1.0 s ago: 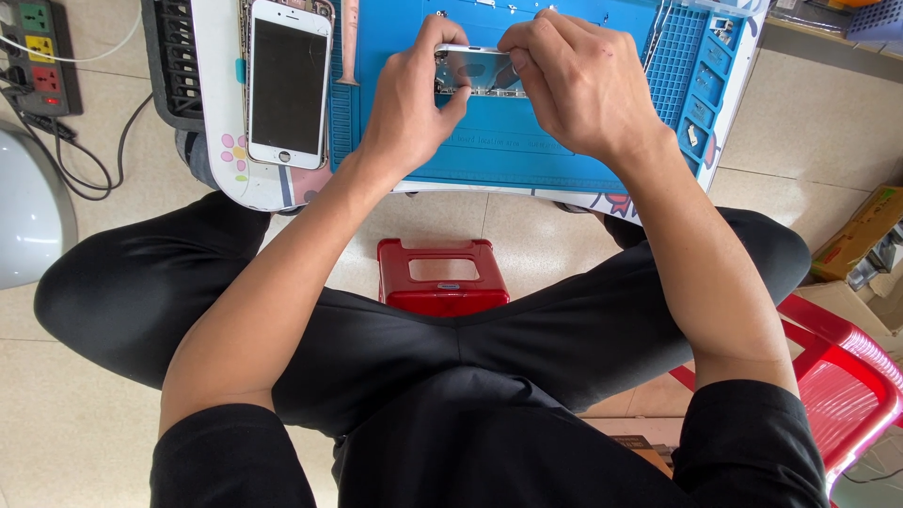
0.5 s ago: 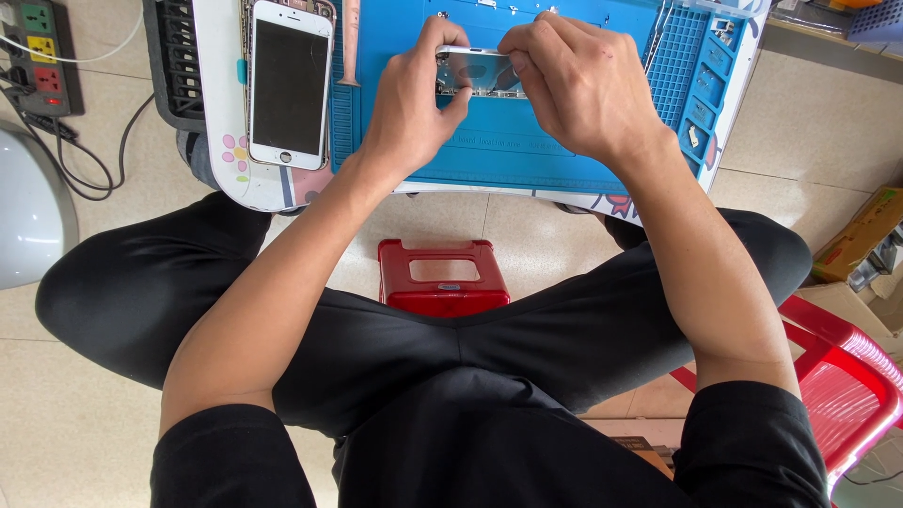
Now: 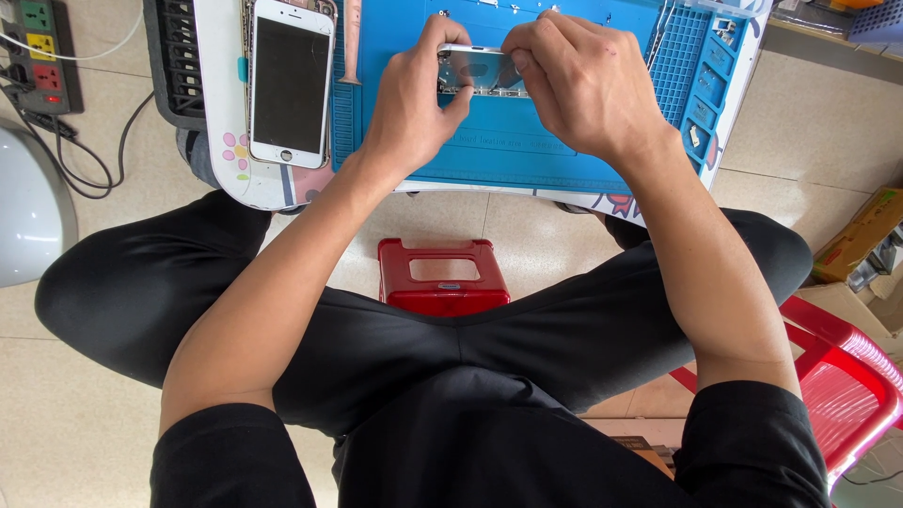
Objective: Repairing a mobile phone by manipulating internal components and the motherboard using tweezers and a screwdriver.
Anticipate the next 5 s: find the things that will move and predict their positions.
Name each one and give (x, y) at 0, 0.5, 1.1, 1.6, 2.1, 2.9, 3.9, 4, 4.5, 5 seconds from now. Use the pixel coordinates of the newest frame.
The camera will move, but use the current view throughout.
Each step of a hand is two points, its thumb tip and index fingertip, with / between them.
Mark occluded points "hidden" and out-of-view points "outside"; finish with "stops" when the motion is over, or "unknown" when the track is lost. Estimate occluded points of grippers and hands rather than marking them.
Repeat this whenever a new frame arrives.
right hand: (522, 49)/(516, 47) (522, 48)/(517, 48) (521, 48)/(515, 46) (497, 53)/(507, 50) (514, 50)/(518, 50) stops

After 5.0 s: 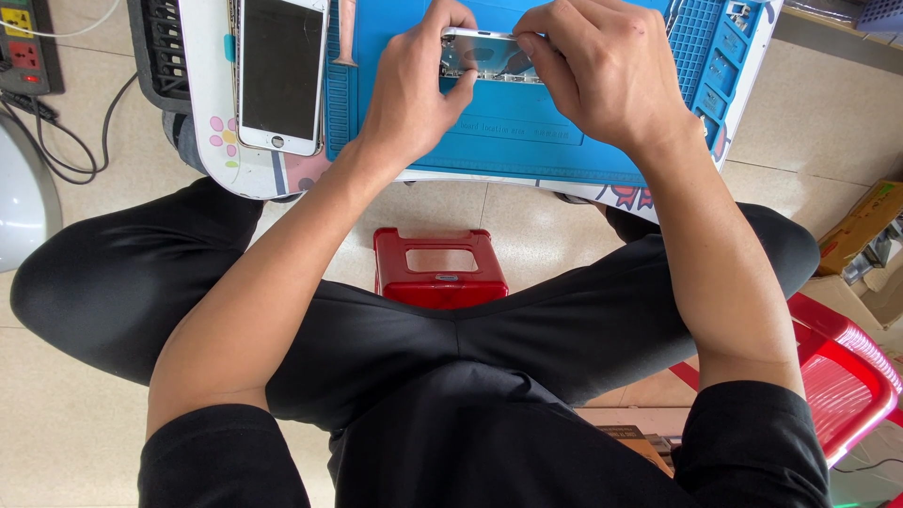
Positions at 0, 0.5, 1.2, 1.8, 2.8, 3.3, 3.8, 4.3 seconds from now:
right hand: (527, 36)/(527, 34) (526, 37)/(525, 36) (524, 35)/(526, 37) (525, 38)/(526, 38) (527, 34)/(527, 35) (523, 35)/(523, 37) (500, 26)/(500, 26) (493, 29)/(501, 13)

